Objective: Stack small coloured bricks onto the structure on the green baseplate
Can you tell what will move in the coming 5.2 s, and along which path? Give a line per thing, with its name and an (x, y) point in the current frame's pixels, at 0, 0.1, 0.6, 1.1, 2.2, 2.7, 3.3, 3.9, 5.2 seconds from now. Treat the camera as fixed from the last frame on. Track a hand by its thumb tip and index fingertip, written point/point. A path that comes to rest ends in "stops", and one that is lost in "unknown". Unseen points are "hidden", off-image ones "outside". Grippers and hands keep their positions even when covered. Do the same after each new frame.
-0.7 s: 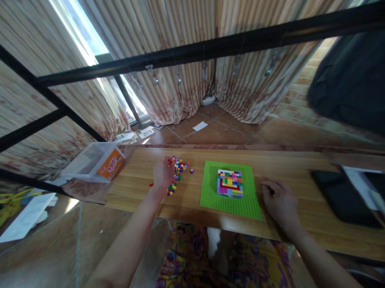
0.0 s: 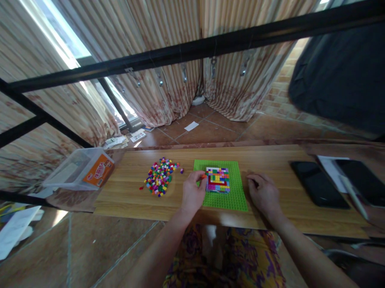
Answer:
left hand: (205, 179)/(207, 176) (206, 179)/(206, 173) (208, 179)/(203, 170) (207, 180)/(208, 169) (208, 173)/(206, 167) (211, 174)/(210, 169) (211, 173)/(209, 169) (165, 203)/(164, 197) (159, 195)/(161, 186)

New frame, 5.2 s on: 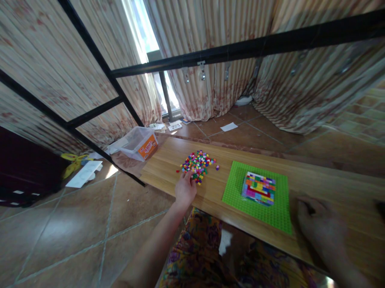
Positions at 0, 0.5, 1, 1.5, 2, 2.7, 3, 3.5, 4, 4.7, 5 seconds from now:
small dark green brick: hidden hidden (196, 175) (233, 184) (260, 189) (269, 190) (271, 190) hidden hidden hidden hidden
left hand: (192, 181)/(194, 174) (193, 179)/(195, 176) (196, 177)/(198, 173) (233, 186)/(237, 184) (260, 193)/(261, 190) (270, 194)/(269, 191) (269, 194)/(271, 188) (270, 206)/(273, 189) (270, 208)/(274, 190) (204, 183)/(200, 176) (196, 178)/(196, 173)

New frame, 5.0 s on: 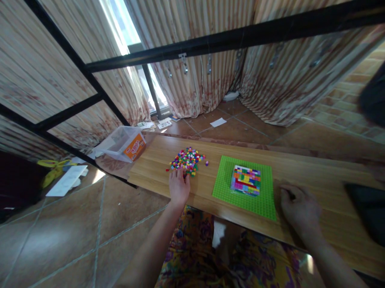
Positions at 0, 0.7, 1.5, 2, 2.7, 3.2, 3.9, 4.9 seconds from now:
small yellow brick: hidden (193, 173) (200, 175) (204, 176) (250, 174) (254, 175) hidden hidden
left hand: (187, 176)/(186, 170) (190, 177)/(192, 172) (203, 179)/(203, 177) (204, 179)/(207, 172) (242, 181)/(255, 172) (250, 182)/(258, 177) (250, 192)/(254, 183) (249, 197)/(255, 180)

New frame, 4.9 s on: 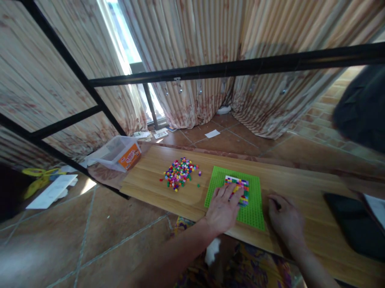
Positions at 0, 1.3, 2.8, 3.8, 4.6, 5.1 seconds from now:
small pale lilac brick: hidden (192, 180) (199, 198) hidden hidden hidden
left hand: (239, 207)/(244, 190) (196, 181)/(194, 177) (201, 201)/(200, 200) (183, 193)/(185, 194) (166, 175)/(166, 169) (173, 172)/(177, 171)
right hand: (271, 200)/(267, 197) (271, 199)/(268, 197) (243, 205)/(239, 201) (190, 186)/(190, 189) (195, 176)/(192, 177) (193, 171)/(191, 172)

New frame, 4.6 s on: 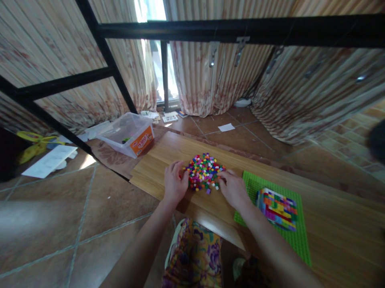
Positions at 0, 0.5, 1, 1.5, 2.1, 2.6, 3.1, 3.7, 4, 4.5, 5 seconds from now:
small blue brick: hidden hidden hidden hidden hidden hidden hidden (215, 197) (216, 199) (215, 197) (257, 222)
left hand: (187, 172)/(187, 164) (194, 168)/(198, 168) (194, 167)/(196, 161) (196, 165)/(198, 161) (198, 168)/(197, 161) (217, 183)/(217, 183) (218, 191)/(217, 194) (218, 197)/(217, 199) (221, 200)/(219, 202) (219, 201)/(215, 197) (266, 229)/(258, 225)
right hand: (220, 178)/(215, 178) (217, 171)/(214, 172) (221, 168)/(216, 166) (215, 171)/(214, 170) (213, 171)/(211, 171) (222, 184)/(217, 185) (221, 190)/(217, 191) (219, 193)/(215, 192) (220, 195)/(215, 198) (225, 192)/(219, 190) (261, 228)/(255, 221)

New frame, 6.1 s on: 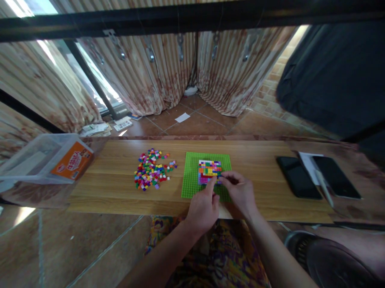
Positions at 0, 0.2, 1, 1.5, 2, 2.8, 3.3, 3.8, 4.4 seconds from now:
small purple brick: (157, 187) (157, 187) (157, 187) (154, 189) (161, 191) (219, 180) stops
left hand: (218, 197)/(220, 181) (220, 197)/(222, 183) (174, 199)/(177, 189) (152, 194)/(156, 187) (153, 193)/(156, 188) (215, 196)/(218, 179) (217, 196)/(219, 180) (217, 196)/(219, 180) (211, 199)/(214, 182)
right hand: (219, 177)/(220, 176) (219, 177)/(223, 176) (200, 192)/(200, 190) (162, 188)/(160, 190) (165, 192)/(162, 195) (222, 181)/(219, 180) (222, 178)/(222, 178) (221, 177)/(222, 178) (222, 183)/(222, 181)

